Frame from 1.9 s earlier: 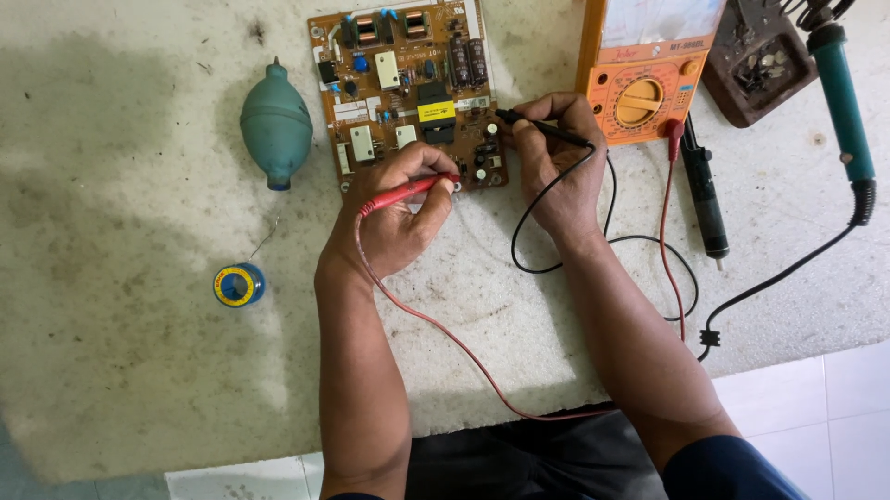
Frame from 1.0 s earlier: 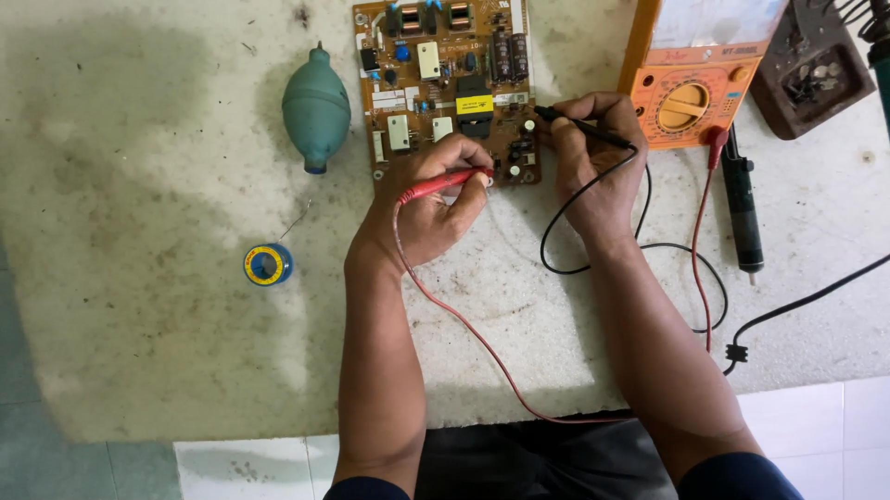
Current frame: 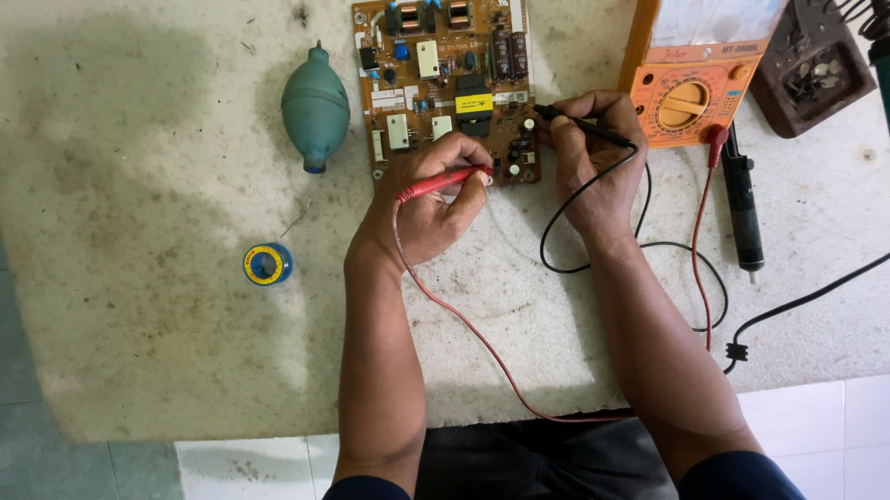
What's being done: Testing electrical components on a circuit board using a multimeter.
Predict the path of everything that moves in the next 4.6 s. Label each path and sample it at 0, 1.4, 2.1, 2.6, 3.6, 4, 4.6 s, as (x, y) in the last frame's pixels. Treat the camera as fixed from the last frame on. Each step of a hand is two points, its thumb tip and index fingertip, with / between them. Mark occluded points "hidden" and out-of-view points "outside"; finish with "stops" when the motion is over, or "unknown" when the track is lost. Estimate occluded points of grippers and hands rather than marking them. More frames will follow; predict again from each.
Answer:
left hand: (480, 176)/(488, 172) (460, 179)/(470, 169) (461, 169)/(471, 166) (460, 173)/(470, 169) (465, 164)/(474, 164) stops

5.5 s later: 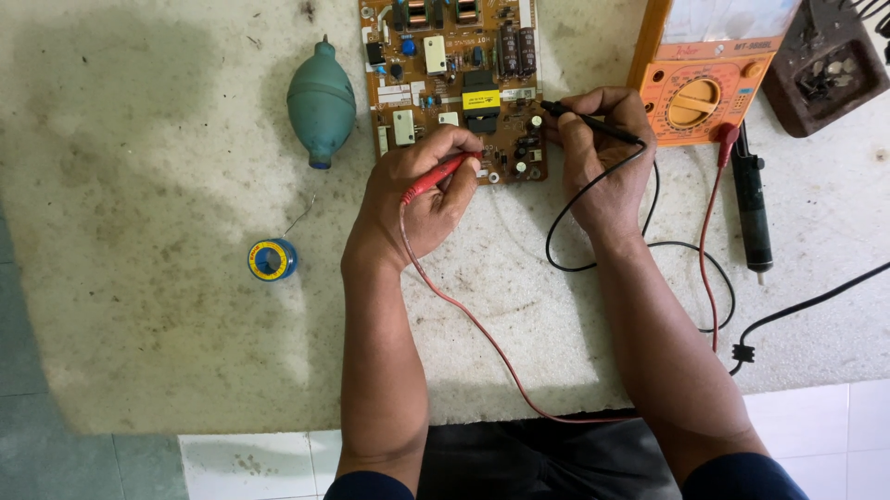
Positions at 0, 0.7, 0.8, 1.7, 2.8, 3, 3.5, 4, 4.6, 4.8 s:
red multimeter probe: (438, 174) (438, 173) (438, 175) (438, 175) (387, 154) (365, 145) (385, 154) (361, 157) stops
black multimeter probe: (591, 122) (590, 122) (589, 122) (591, 122) (619, 122) (620, 125) (613, 124) stops
left hand: (471, 161)/(480, 158) (471, 161)/(480, 158) (471, 161)/(479, 157) (470, 162)/(480, 156) (413, 108)/(403, 80) (386, 91)/(372, 73) (411, 103)/(405, 90) (388, 98)/(381, 88) stops
right hand: (573, 116)/(576, 112) (572, 116)/(576, 112) (573, 116)/(578, 111) (573, 115)/(578, 110) (592, 107)/(595, 102) (591, 111)/(586, 105) (584, 109)/(576, 104) stops

